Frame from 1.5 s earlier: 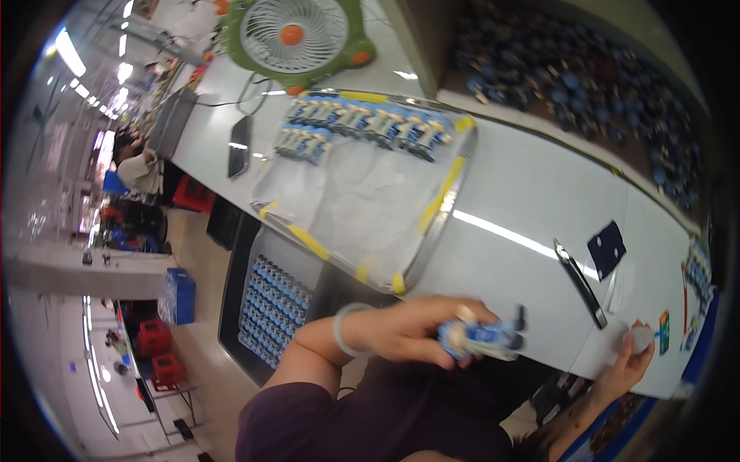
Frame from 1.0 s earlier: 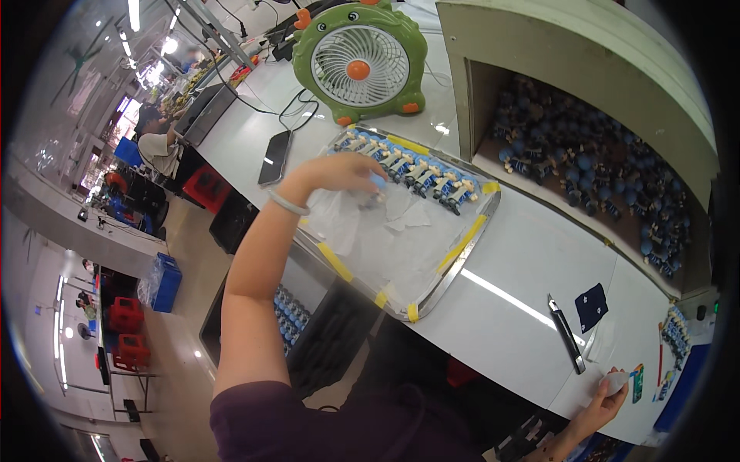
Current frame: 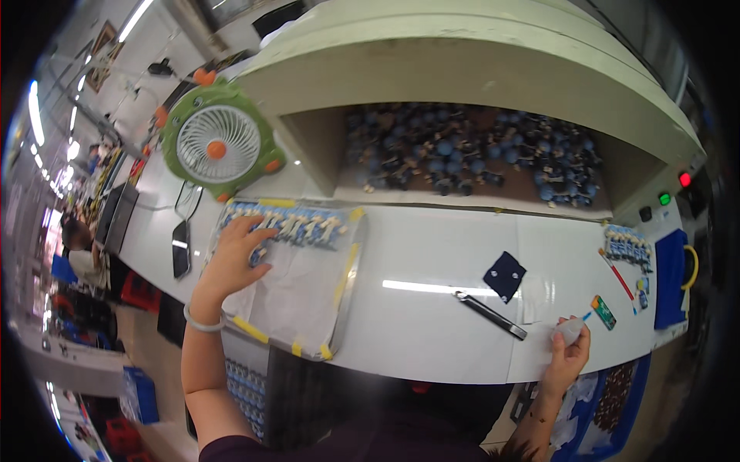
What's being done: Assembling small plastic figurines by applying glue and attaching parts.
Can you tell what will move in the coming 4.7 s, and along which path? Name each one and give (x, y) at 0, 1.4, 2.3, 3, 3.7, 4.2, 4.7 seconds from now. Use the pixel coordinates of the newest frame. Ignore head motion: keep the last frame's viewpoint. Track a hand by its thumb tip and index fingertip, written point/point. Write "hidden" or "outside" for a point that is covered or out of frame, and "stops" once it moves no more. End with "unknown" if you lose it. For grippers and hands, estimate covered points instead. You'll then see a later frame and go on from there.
blue-haired plastic figurine: hidden (418, 359) (434, 397) (453, 380) (445, 398) (441, 372) (440, 370)
left hand: (268, 268)/(277, 235) (409, 350)/(431, 322) (417, 383)/(438, 379) (427, 377)/(453, 364) (415, 407)/(442, 383) (427, 394)/(443, 365) (429, 388)/(436, 364)
right hand: (559, 335)/(573, 321) (531, 382)/(560, 371) (443, 407)/(438, 395) (459, 399)/(468, 377) (445, 424)/(459, 391) (535, 376)/(569, 354) (551, 331)/(562, 315)

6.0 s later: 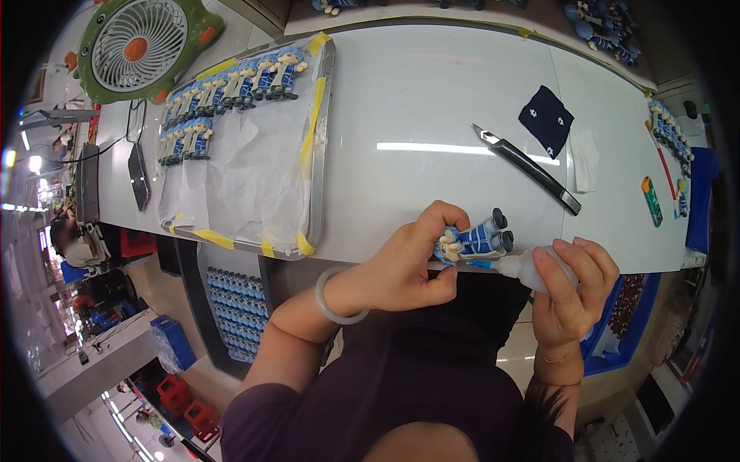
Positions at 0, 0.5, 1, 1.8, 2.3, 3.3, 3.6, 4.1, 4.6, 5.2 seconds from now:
blue-haired plastic figurine: (469, 241) (470, 243) (468, 238) (472, 251) (440, 220) (432, 236) stops
glue bottle with blue nozzle: (534, 269) (532, 267) (554, 270) (571, 247) (546, 249) (536, 256) (538, 257) (536, 259) (541, 259) (622, 208)
left hand: (453, 270)/(463, 229) (452, 272)/(464, 230) (454, 274)/(463, 230) (461, 295)/(469, 256) (443, 283)/(459, 216) (425, 290)/(453, 220) (424, 292)/(451, 212) (431, 289)/(450, 212) (433, 288)/(454, 214) (420, 277)/(456, 239)
right hand: (540, 270)/(535, 256) (540, 270)/(534, 255) (557, 265)/(561, 252) (553, 269)/(554, 227) (522, 268)/(533, 234) (540, 260)/(540, 237) (542, 264)/(538, 243) (533, 271)/(535, 248) (546, 265)/(549, 243) (607, 207)/(620, 192)

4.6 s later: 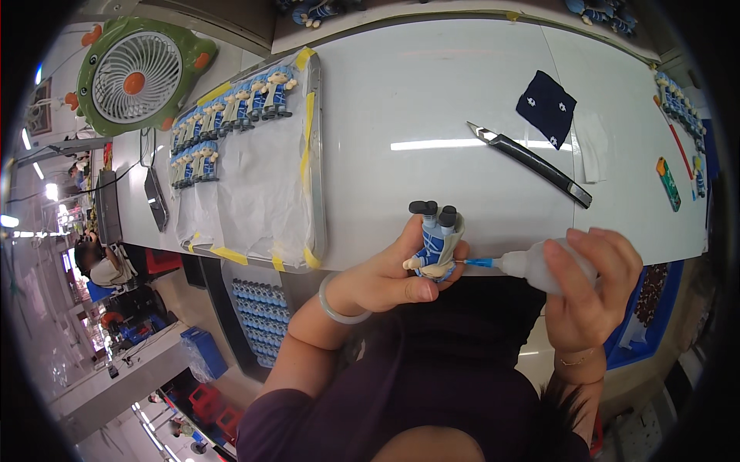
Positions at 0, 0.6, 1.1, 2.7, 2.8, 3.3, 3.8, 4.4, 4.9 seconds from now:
blue-haired plastic figurine: (435, 243) (429, 243) (416, 237) (423, 247) (423, 247) (430, 248) (483, 254) (467, 251) (466, 243)
glue bottle with blue nozzle: (542, 264) (635, 196) (634, 198) (634, 195) (634, 195) (635, 195) (592, 230) (570, 236) (554, 269)
left hand: (432, 298)/(455, 218) (415, 288)/(457, 245) (409, 288)/(437, 239) (406, 304)/(446, 246) (407, 303)/(446, 247) (426, 304)/(447, 251) (494, 282)/(480, 226) (475, 267)/(476, 226) (472, 266)/(470, 232)
right hand: (554, 266)/(553, 244) (621, 196)/(634, 178) (619, 199)/(633, 180) (619, 198)/(632, 178) (619, 197)/(632, 178) (621, 197)/(634, 178) (598, 255)/(575, 202) (555, 263)/(555, 220) (551, 270)/(561, 245)

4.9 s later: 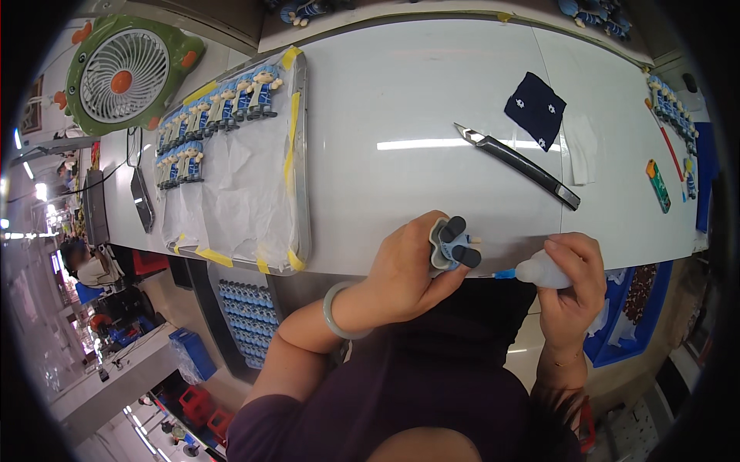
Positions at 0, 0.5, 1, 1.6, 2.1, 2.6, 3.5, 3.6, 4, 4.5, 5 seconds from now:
blue-haired plastic figurine: (452, 245) (450, 243) (451, 244) (451, 246) (451, 244) (442, 245) (433, 267) (435, 267) (430, 252) (139, 180) (216, 161)
glue bottle with blue nozzle: (541, 270) (543, 273) (543, 277) (541, 278) (542, 278) (635, 202) (632, 187) (633, 187) (630, 176) stops
left hand: (458, 267)/(456, 234) (465, 257)/(449, 215) (454, 260)/(454, 231) (451, 264)/(453, 232) (465, 258)/(451, 220) (462, 264)/(450, 222) (460, 287)/(449, 260) (465, 288)/(449, 269) (445, 286)/(440, 255) (146, 192)/(138, 175) (221, 152)/(206, 156)
right hand: (539, 271)/(548, 247) (551, 278)/(550, 257) (541, 284)/(546, 263) (533, 290)/(544, 266) (539, 290)/(546, 269) (620, 207)/(635, 185) (617, 180)/(630, 168) (617, 181)/(630, 168) (615, 176)/(628, 161) stops

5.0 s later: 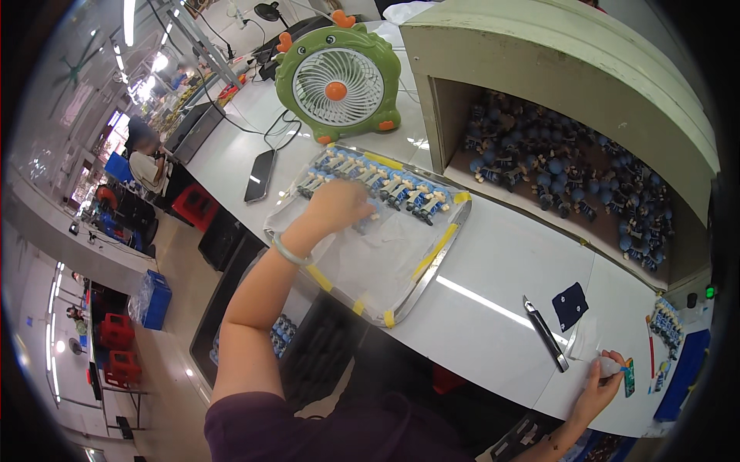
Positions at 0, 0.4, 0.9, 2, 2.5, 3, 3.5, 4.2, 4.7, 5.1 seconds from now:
blue-haired plastic figurine: hidden hidden hidden (517, 350) (502, 381) (479, 389) (470, 363) (467, 355) (469, 346) (469, 357)
glue bottle with blue nozzle: (608, 367) (609, 367) (600, 368) (605, 365) (605, 365) (605, 365) (604, 365) (536, 389) (525, 386) (527, 389)
left hand: (374, 214)/(358, 206) (362, 214)/(355, 203) (458, 215)/(458, 199) (524, 341)/(523, 321) (483, 368)/(500, 373) (467, 417)/(492, 398) (472, 388)/(485, 369) (468, 384)/(479, 363) (469, 377)/(481, 353) (474, 377)/(481, 358)
right hand: (600, 363)/(610, 355) (600, 365)/(613, 354) (590, 368)/(610, 355) (512, 399)/(555, 392) (516, 383)/(520, 364) (526, 388)/(545, 361) (599, 374)/(626, 358) (526, 395)/(539, 379) (512, 392)/(527, 376) (524, 396)/(534, 379)

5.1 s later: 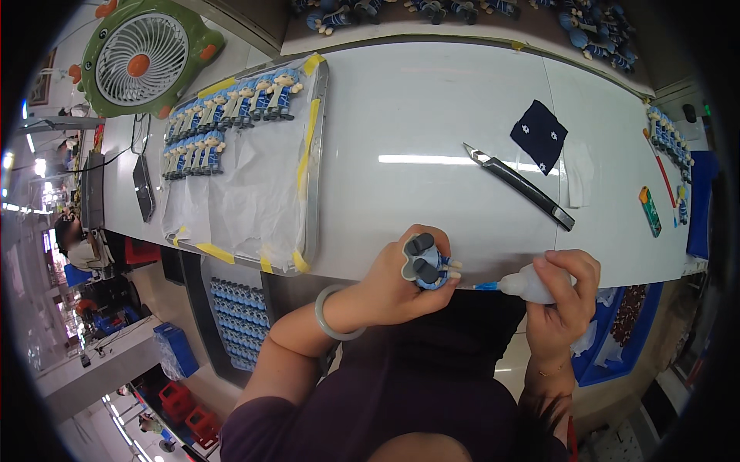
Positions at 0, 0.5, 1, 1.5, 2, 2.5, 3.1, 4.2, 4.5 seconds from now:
blue-haired plastic figurine: (427, 262) (439, 267) (431, 265) (439, 275) (446, 276) (442, 279) (443, 277) (431, 231) (441, 238)
glue bottle with blue nozzle: (530, 284) (532, 289) (533, 291) (534, 293) (535, 293) (531, 292) (534, 293) (644, 219) (644, 219)
left hand: (449, 285)/(444, 259) (457, 286)/(453, 260) (437, 298)/(449, 268) (442, 292)/(450, 271) (447, 291)/(454, 265) (444, 291)/(449, 266) (442, 291)/(448, 267) (435, 278)/(448, 239) (443, 278)/(445, 235)
right hand: (530, 283)/(535, 263) (532, 289)/(537, 271) (534, 291)/(537, 274) (544, 299)/(534, 282) (544, 298)/(534, 283) (531, 302)/(532, 287) (534, 303)/(532, 289) (644, 246)/(667, 249) (585, 195)/(582, 180)

